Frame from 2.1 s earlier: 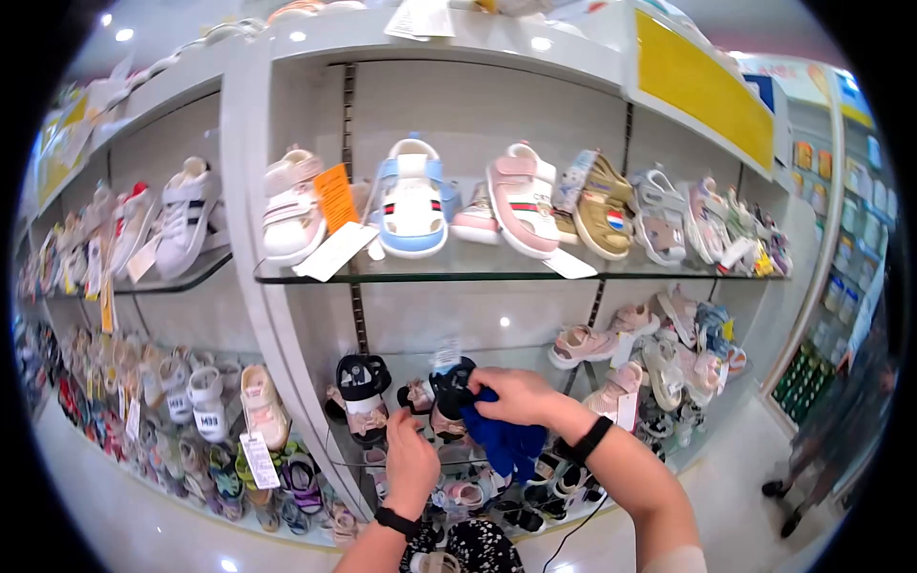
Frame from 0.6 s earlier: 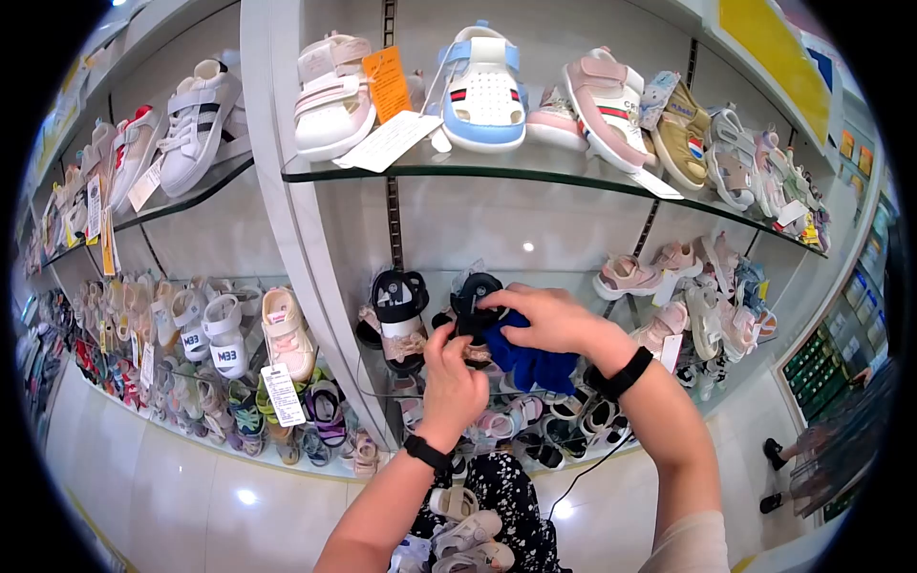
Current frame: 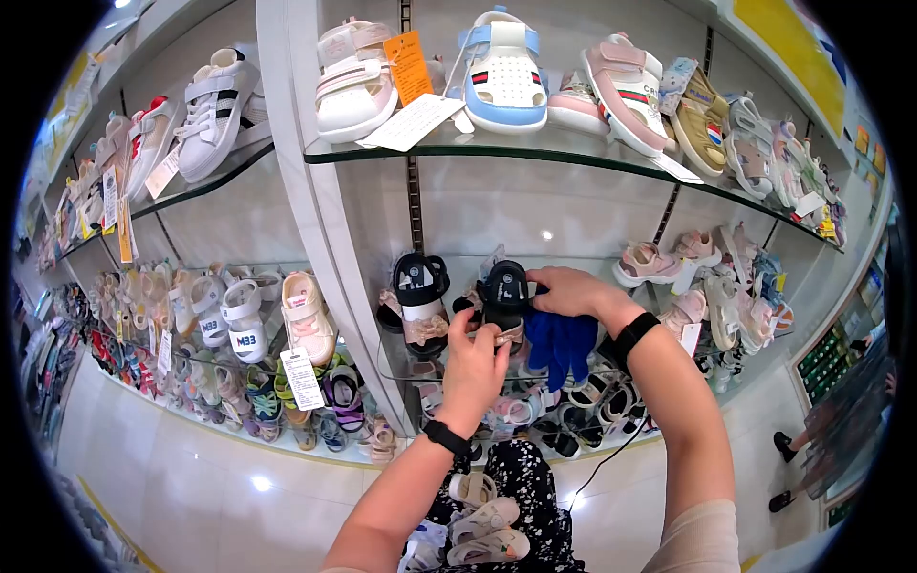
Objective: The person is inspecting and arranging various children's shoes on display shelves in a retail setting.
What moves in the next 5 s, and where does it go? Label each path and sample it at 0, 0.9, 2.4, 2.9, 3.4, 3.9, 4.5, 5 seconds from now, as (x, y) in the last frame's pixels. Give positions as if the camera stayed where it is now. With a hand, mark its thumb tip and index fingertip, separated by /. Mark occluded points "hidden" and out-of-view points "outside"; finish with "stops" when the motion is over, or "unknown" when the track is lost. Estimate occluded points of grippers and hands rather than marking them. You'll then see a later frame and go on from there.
blue cloth: (560, 344) (574, 336) (557, 366) (569, 372) (530, 387) (525, 413) (483, 393) (538, 415)
black sandal with pink bow: (503, 298) (499, 299) (539, 300) (548, 297) (479, 295) (477, 306) (476, 299) (473, 311)
black sandal with pink trim: (466, 307) (466, 307) (507, 295) (490, 292) hidden hidden hidden hidden
left hand: (504, 345)/(494, 332) (502, 347)/(494, 318) (489, 300)/(499, 284) (487, 297)/(483, 280) (455, 304)/(458, 277) (440, 349)/(419, 299) (429, 355)/(411, 309) (425, 359)/(403, 315)
right hand: (537, 303)/(525, 278) (565, 296)/(557, 272) (534, 321)/(548, 299) (548, 328)/(554, 315) (491, 338)/(495, 327) (491, 369)/(489, 324) (463, 343)/(484, 335) (545, 370)/(541, 357)

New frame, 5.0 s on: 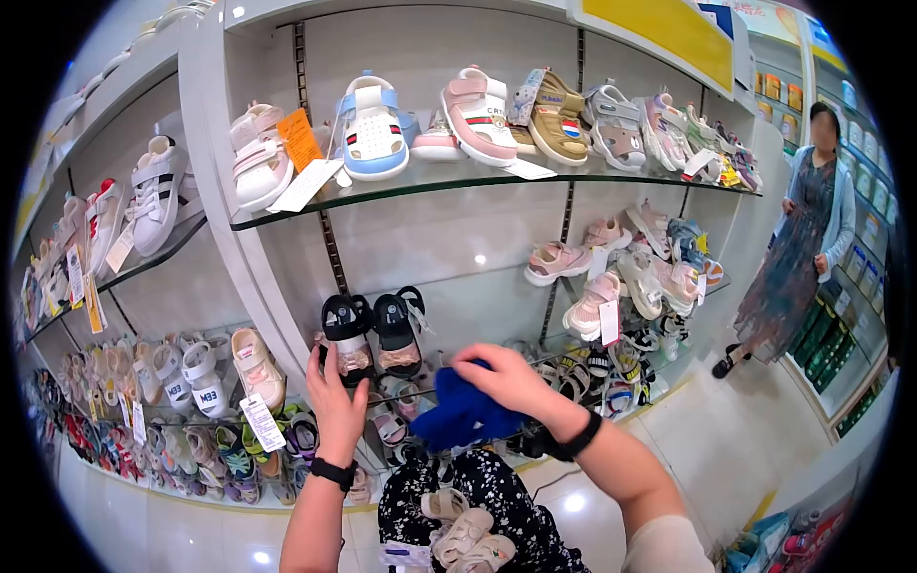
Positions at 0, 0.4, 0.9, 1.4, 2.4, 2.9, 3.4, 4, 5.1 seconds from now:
blue cloth: (467, 411) (594, 418) (618, 487) (594, 478) (576, 470) (579, 467) (537, 489) (569, 514) (537, 518)
white sandal with carrot decoration: (463, 534) (463, 534) (463, 534) (490, 530) (462, 450) (513, 432) (495, 451) (402, 495) (507, 479)
light grey sandal with orange tag: (484, 556) (484, 556) (484, 556) (484, 556) (484, 556) (484, 556) (484, 556) (484, 556) (451, 544)
left hand: (361, 383)/(333, 347) (457, 405)/(462, 391) (424, 514)/(425, 512) (471, 554)/(484, 516) (456, 455)/(480, 454) (493, 438)/(499, 419) (478, 445)/(486, 435) (378, 495)/(387, 487) (434, 549)/(438, 536)
right hand: (462, 370)/(458, 360) (619, 384)/(593, 386) (620, 467)/(616, 469) (610, 452)/(603, 452) (597, 450)/(581, 440) (589, 440)/(577, 431) (527, 460)/(517, 450) (553, 505)/(550, 500) (527, 488)/(532, 482)

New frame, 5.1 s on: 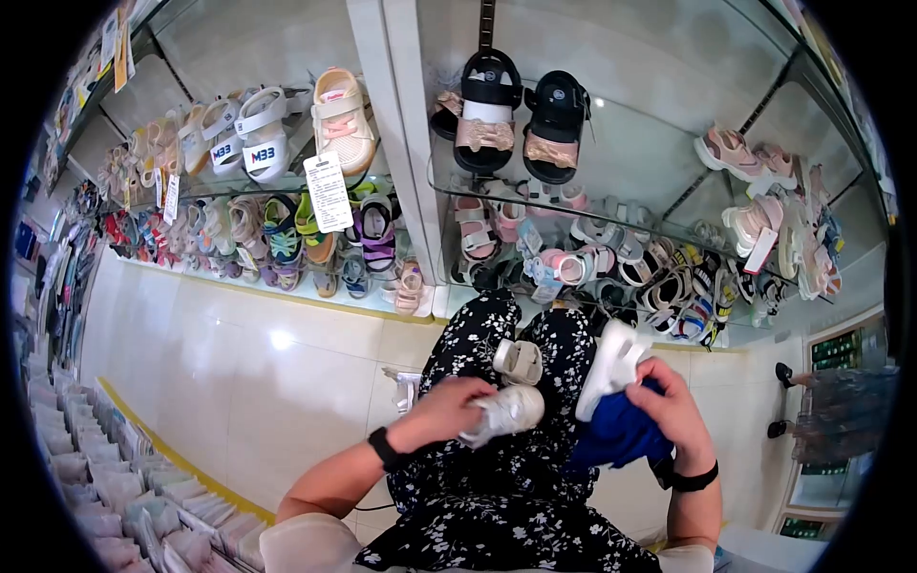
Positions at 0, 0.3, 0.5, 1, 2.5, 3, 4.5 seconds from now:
blue cloth: (620, 431) (601, 404) (537, 399) (591, 327) (605, 389) (717, 263) (629, 389)
white sandal with carrot decoration: (612, 367) (592, 338) (529, 315) (485, 336) (558, 347) (682, 165) (624, 138)
light grey sandal with orange tag: (503, 413) (513, 432) (513, 432) (513, 432) (513, 432) (513, 432) (516, 421)
left hand: (482, 412)/(492, 396) (528, 402)/(534, 357) (541, 327)/(520, 293) (480, 293)/(506, 286) (574, 314)/(571, 310) (621, 210)/(625, 182) (501, 420)/(491, 404)
right hand: (628, 390)/(636, 384) (605, 363)/(614, 361) (530, 372)/(540, 346) (614, 310)/(614, 279) (595, 375)/(592, 333) (714, 180)/(713, 159) (631, 365)/(630, 371)

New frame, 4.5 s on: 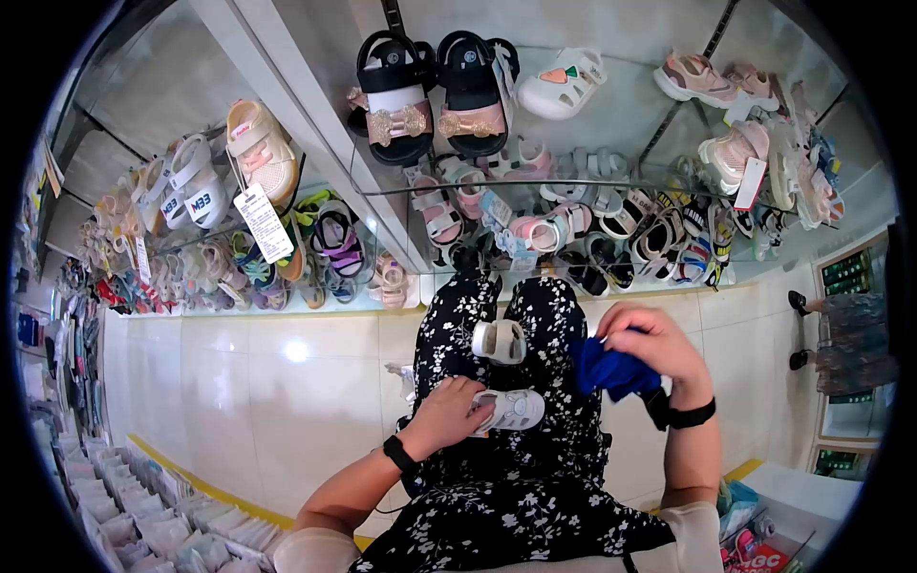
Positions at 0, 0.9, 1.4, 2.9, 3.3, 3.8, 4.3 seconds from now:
blue cloth: (613, 368) (579, 396) (591, 398) (516, 398) (560, 413) hidden hidden
cream sandal with gold stripes: (499, 341) (500, 320) (496, 364) (509, 366) stops
cream sandal with cartoon tag: hidden hidden hidden (386, 381) (357, 348) (431, 365) (537, 371)
left hand: (491, 410)/(479, 394) (460, 299)/(466, 283) (491, 349)/(495, 323) (406, 396)/(404, 396) (356, 345)/(355, 348) (425, 338)/(414, 330) (520, 352)/(511, 338)
right hand: (611, 342)/(613, 348) (573, 373)/(564, 364) (520, 442)/(494, 417) (512, 394)/(511, 365) (556, 415)/(549, 385) (543, 432)/(524, 404) (555, 413)/(535, 385)

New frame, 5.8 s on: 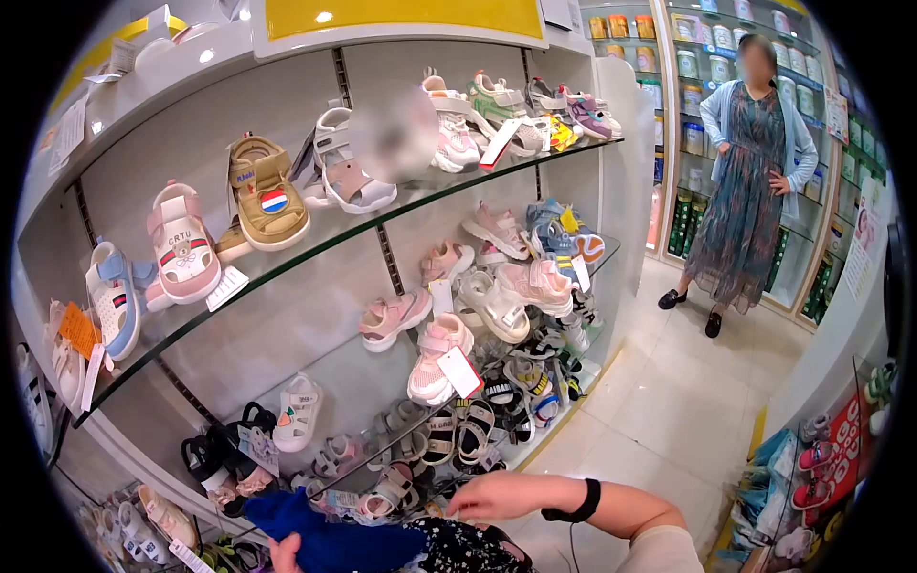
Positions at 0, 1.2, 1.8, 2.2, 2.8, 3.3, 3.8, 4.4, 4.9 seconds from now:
blue cloth: (332, 536) outside outside outside outside outside outside outside outside
cream sandal with gold stripes: outside outside outside outside outside outside (422, 557) (412, 550) (364, 565)
cream sandal with cartoon tag: hidden outside outside (381, 571) outside stops
left hand: (291, 534)/(290, 512) outside outside outside outside outside outside outside outside
right hand: (463, 514)/(451, 510) outside outside (394, 563)/(389, 556) outside outside (405, 535)/(415, 525) (399, 526)/(408, 520) (358, 548)/(366, 542)

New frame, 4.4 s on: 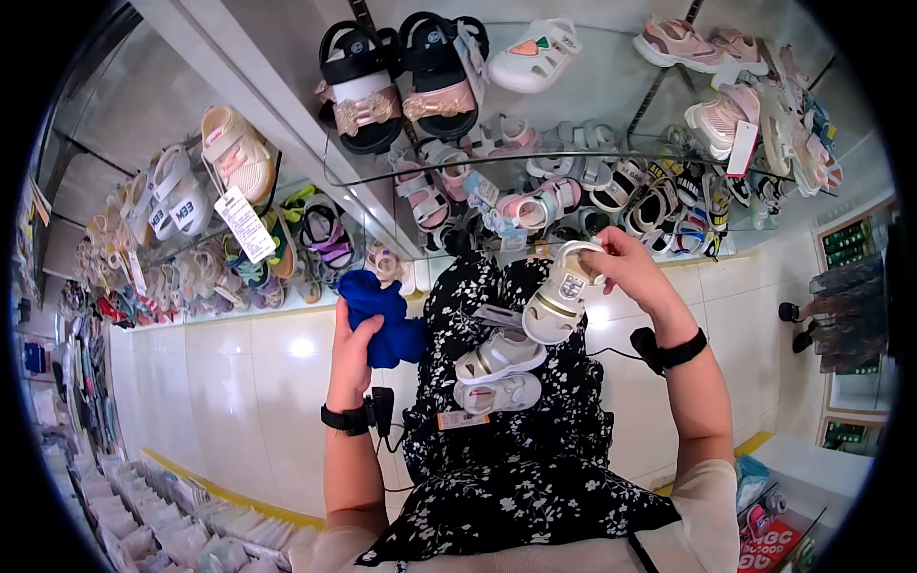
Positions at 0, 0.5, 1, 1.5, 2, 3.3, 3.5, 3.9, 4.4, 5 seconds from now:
blue cloth: (381, 317) (365, 315) (390, 318) (423, 316) (423, 314) (373, 331) (375, 336) (391, 334) (400, 326) (359, 317)
cream sandal with gold stripes: (562, 294) (493, 286) (480, 305) (480, 318) stops
cream sandal with cartoon tag: (500, 357) (500, 357) (500, 357) (500, 357) (500, 357) (500, 357) (506, 359) (542, 336) (555, 316) (589, 265)
left hand: (379, 317)/(363, 284) (358, 320)/(341, 279) (391, 325)/(375, 278) (422, 322)/(414, 278) (420, 318)/(412, 279) (371, 332)/(363, 286) (372, 336)/(352, 291) (388, 337)/(380, 299) (399, 331)/(386, 287) (350, 319)/(333, 269)
right hand: (584, 258)/(593, 257) (518, 261)/(526, 257) (498, 289)/(517, 277) (505, 302)/(506, 290) (547, 355)/(547, 344) (521, 375)/(522, 350) (524, 350)/(513, 331) (574, 346)/(575, 326) (601, 328)/(604, 315) (643, 287)/(651, 272)

